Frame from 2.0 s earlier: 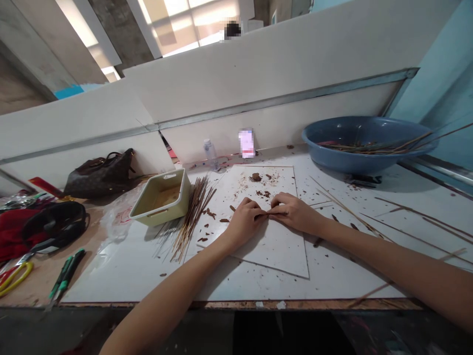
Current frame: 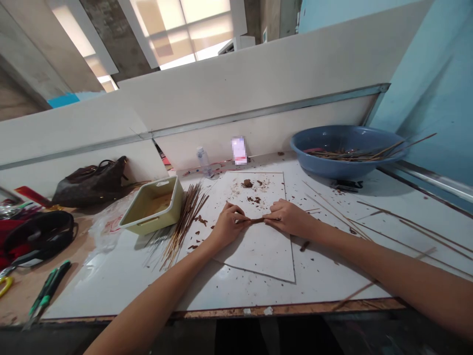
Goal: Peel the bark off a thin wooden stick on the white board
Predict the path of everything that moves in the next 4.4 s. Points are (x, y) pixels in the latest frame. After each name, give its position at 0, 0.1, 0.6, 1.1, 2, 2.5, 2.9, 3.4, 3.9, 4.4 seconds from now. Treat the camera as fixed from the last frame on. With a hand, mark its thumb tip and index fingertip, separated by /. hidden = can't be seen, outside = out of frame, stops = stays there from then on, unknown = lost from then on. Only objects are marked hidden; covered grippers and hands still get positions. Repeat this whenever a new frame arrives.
right hand: (264, 220)/(262, 223) (262, 221)/(259, 222) (256, 222)/(258, 227) (253, 221)/(258, 227) (263, 220)/(264, 222) (269, 218)/(265, 219) (270, 217)/(268, 220) (267, 218)/(266, 221) stops

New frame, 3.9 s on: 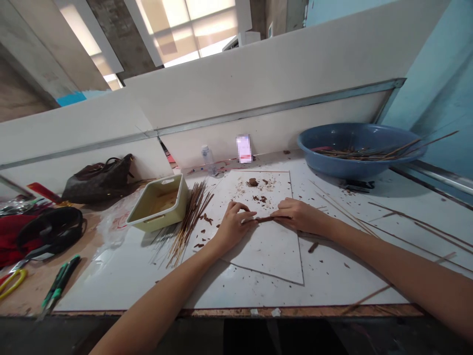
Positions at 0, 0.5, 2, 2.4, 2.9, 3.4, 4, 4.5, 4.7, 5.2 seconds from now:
left hand: (256, 221)/(259, 214) (257, 220)/(261, 218) (261, 224)/(265, 222) (260, 223)/(265, 220) (260, 222)/(263, 222) (260, 222)/(263, 222) (261, 222)/(266, 221) (268, 219)/(268, 221) stops
right hand: (276, 219)/(270, 220) (273, 218)/(269, 220) (278, 222)/(275, 222) (268, 219)/(267, 225) (265, 221)/(262, 223) (265, 223)/(261, 223) (271, 222)/(264, 222) (270, 220)/(269, 226) (275, 220)/(270, 222) (276, 221)/(274, 222)

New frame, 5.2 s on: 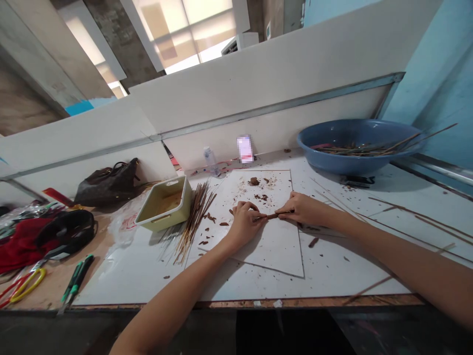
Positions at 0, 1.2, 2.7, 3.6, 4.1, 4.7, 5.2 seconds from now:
left hand: (267, 218)/(267, 217) (261, 219)/(263, 219) (267, 218)/(269, 216) (267, 216)/(268, 216) (248, 209)/(249, 196) (245, 206)/(246, 197) unknown
right hand: (277, 217)/(275, 219) (276, 215)/(274, 217) (275, 216)/(271, 217) (271, 217)/(277, 223) (270, 218)/(266, 220) (264, 219)/(263, 222) (261, 220)/(259, 221)

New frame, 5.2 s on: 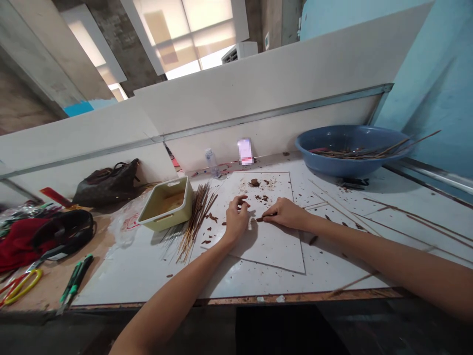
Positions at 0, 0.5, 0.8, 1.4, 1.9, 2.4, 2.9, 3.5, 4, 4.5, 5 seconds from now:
thin wooden stick with brown coating: (266, 219) (263, 217) (263, 218) (266, 218) (268, 222) (271, 224) (275, 229) (274, 229) (276, 230) (276, 240) (267, 241)
right hand: (262, 219)/(260, 221) (258, 223)/(255, 225) (258, 222)/(255, 225) (256, 230)/(254, 211) (257, 241)/(257, 217) (259, 245)/(258, 219) (271, 267)/(264, 235) (276, 231)/(274, 232) (280, 231)/(280, 232) (284, 254)/(277, 237) (262, 263)/(259, 230)

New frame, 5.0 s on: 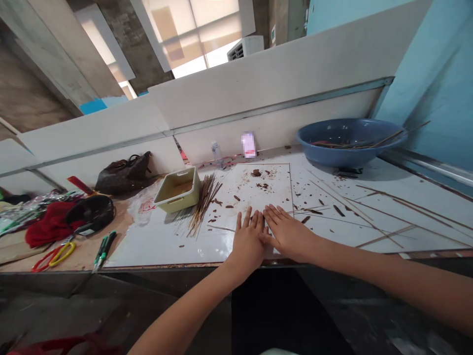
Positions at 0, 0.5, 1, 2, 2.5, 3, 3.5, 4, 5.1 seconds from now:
left hand: (264, 231)/(265, 214) (267, 232)/(264, 214) (266, 235)/(262, 216) (274, 239)/(268, 214) (268, 233)/(263, 214) (265, 233)/(261, 215) (263, 235)/(258, 217) (261, 233)/(255, 217) (272, 237)/(266, 213)
right hand: (260, 236)/(259, 211) (263, 239)/(262, 213) (266, 240)/(263, 214) (259, 239)/(260, 215) (264, 240)/(263, 215) (266, 239)/(263, 214) (270, 239)/(265, 215) (272, 240)/(266, 214) (263, 237)/(259, 213)

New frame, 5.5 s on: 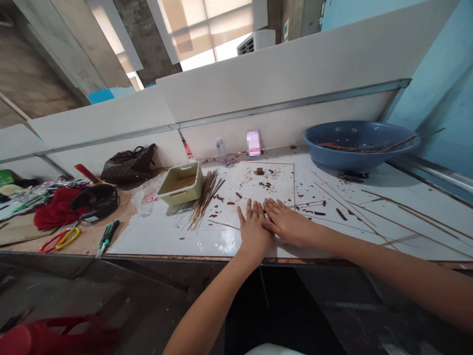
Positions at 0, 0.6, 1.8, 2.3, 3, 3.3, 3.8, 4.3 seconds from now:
left hand: (267, 222)/(262, 205) (267, 226)/(261, 210) (265, 231)/(258, 214) (264, 234)/(258, 217) (274, 240)/(268, 218) (271, 230)/(267, 211) (269, 227)/(264, 208) (268, 222)/(262, 207)
right hand: (261, 226)/(258, 206) (265, 235)/(263, 210) (270, 242)/(268, 213) (273, 245)/(270, 214) (269, 242)/(265, 215) (264, 233)/(261, 210) (265, 229)/(262, 209) (265, 230)/(265, 208)

